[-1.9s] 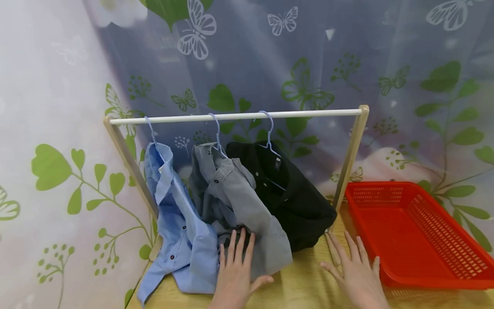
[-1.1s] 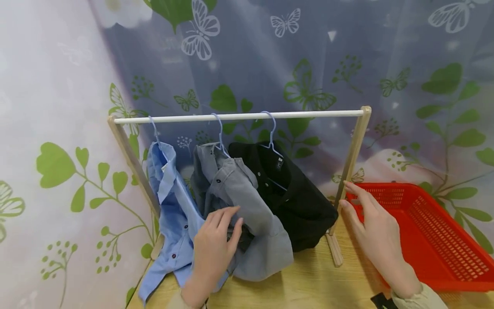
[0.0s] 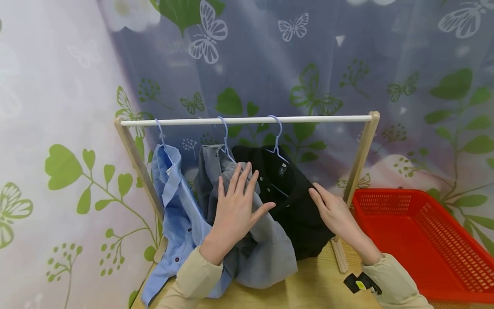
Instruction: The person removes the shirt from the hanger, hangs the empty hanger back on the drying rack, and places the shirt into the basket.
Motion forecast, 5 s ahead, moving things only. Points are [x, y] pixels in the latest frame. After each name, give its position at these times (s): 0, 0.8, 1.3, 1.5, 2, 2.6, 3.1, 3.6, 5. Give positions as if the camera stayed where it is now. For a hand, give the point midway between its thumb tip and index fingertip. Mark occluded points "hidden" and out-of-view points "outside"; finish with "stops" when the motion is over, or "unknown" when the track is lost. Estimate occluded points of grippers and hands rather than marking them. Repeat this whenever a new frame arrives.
black button-up shirt: [293, 203] [294, 201] [298, 204] [301, 204] [304, 205] [311, 215] [320, 224] [326, 230] [349, 246]
light blue wire hanger: [277, 169] [284, 167] [296, 169] [302, 169] [308, 172] [318, 191] [330, 202] [333, 212] [359, 233]
right hand: [307, 185] [314, 185] [329, 188] [335, 188] [343, 195] [350, 214] [360, 225] [368, 231] [408, 242]

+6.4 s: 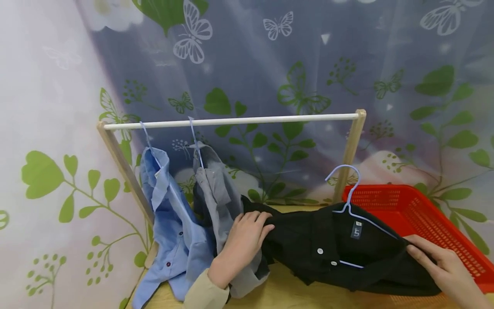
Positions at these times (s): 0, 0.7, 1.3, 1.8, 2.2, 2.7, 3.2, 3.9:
black button-up shirt: [340, 247] [324, 244] [318, 246] [316, 246] [314, 248] [311, 247] [305, 249] [309, 246]
light blue wire hanger: [345, 234] [316, 224] [312, 225] [310, 225] [306, 227] [300, 228] [291, 231] [282, 223]
gray shirt on a hanger: [223, 219] [211, 218] stops
left hand: [273, 219] [246, 220] [240, 223] [235, 225] [237, 226] [246, 224] [258, 217] [251, 209]
right hand: [395, 240] [380, 227] [372, 224] [370, 223] [367, 224] [362, 222] [351, 224] [364, 221]

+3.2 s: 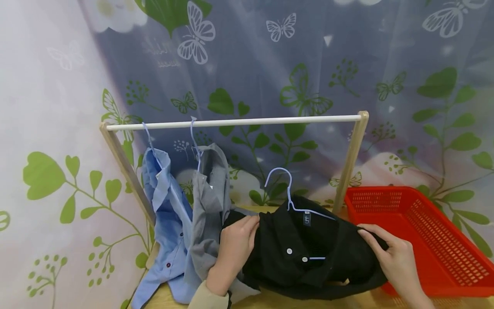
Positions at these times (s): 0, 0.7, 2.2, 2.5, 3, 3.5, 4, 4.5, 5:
light blue wire hanger: [293, 233] [284, 224] [285, 221] [282, 220] [278, 216] [277, 215] [283, 222] [282, 222] [293, 230]
left hand: [260, 218] [253, 210] [254, 211] [251, 211] [248, 210] [250, 212] [254, 214] [252, 213] [260, 216]
right hand: [354, 225] [366, 222] [358, 220] [360, 218] [361, 215] [358, 222] [347, 220] [352, 221] [341, 222]

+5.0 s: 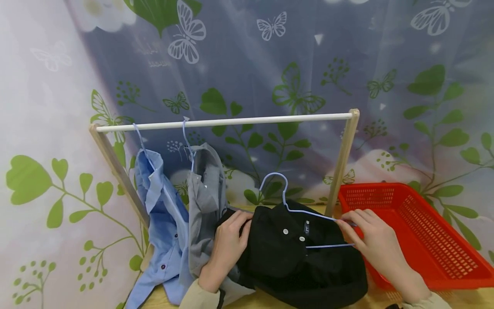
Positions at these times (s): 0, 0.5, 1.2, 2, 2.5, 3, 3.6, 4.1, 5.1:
light blue wire hanger: [287, 228] [289, 230] [298, 228] [351, 215] [380, 203] [361, 184] [321, 162] [310, 174] [305, 172]
left hand: [254, 215] [255, 216] [253, 216] [239, 211] [239, 211] [245, 214] [246, 215] [245, 216] [257, 218]
right hand: [334, 219] [325, 219] [336, 218] [391, 212] [427, 203] [407, 187] [359, 169] [344, 179] [321, 201]

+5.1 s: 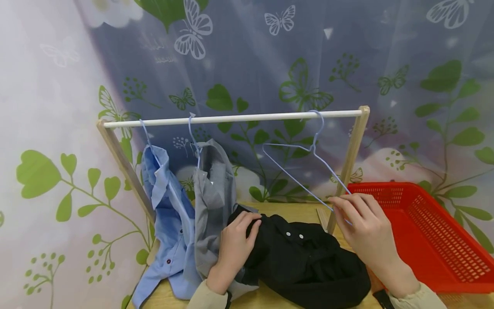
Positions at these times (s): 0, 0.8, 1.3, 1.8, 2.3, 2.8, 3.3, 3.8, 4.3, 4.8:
black button-up shirt: [301, 258] [297, 260] [294, 260] [294, 263] [295, 266] [296, 266] [297, 265] [296, 265] stops
left hand: [262, 216] [291, 246] [295, 267] [297, 275] [268, 232] [270, 230] [314, 277] [310, 291] [286, 248] [291, 262]
right hand: [328, 201] [302, 248] [303, 272] [305, 279] [305, 283] [305, 283] [311, 285] [301, 279] [307, 282] [300, 270]

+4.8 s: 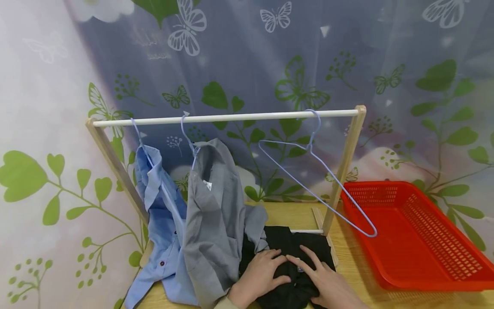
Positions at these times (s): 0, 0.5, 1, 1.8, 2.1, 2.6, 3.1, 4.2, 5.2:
black button-up shirt: [289, 267] [290, 266] [290, 264] [319, 257] [328, 257] [334, 260] [377, 256] [401, 240] [407, 240]
left hand: [287, 262] [290, 273] [285, 267] [317, 246] [322, 250] [322, 253] [359, 242] [364, 254] [394, 244]
right hand: [296, 270] [293, 273] [291, 268] [325, 245] [336, 246] [342, 253] [389, 240] [404, 242] [402, 244]

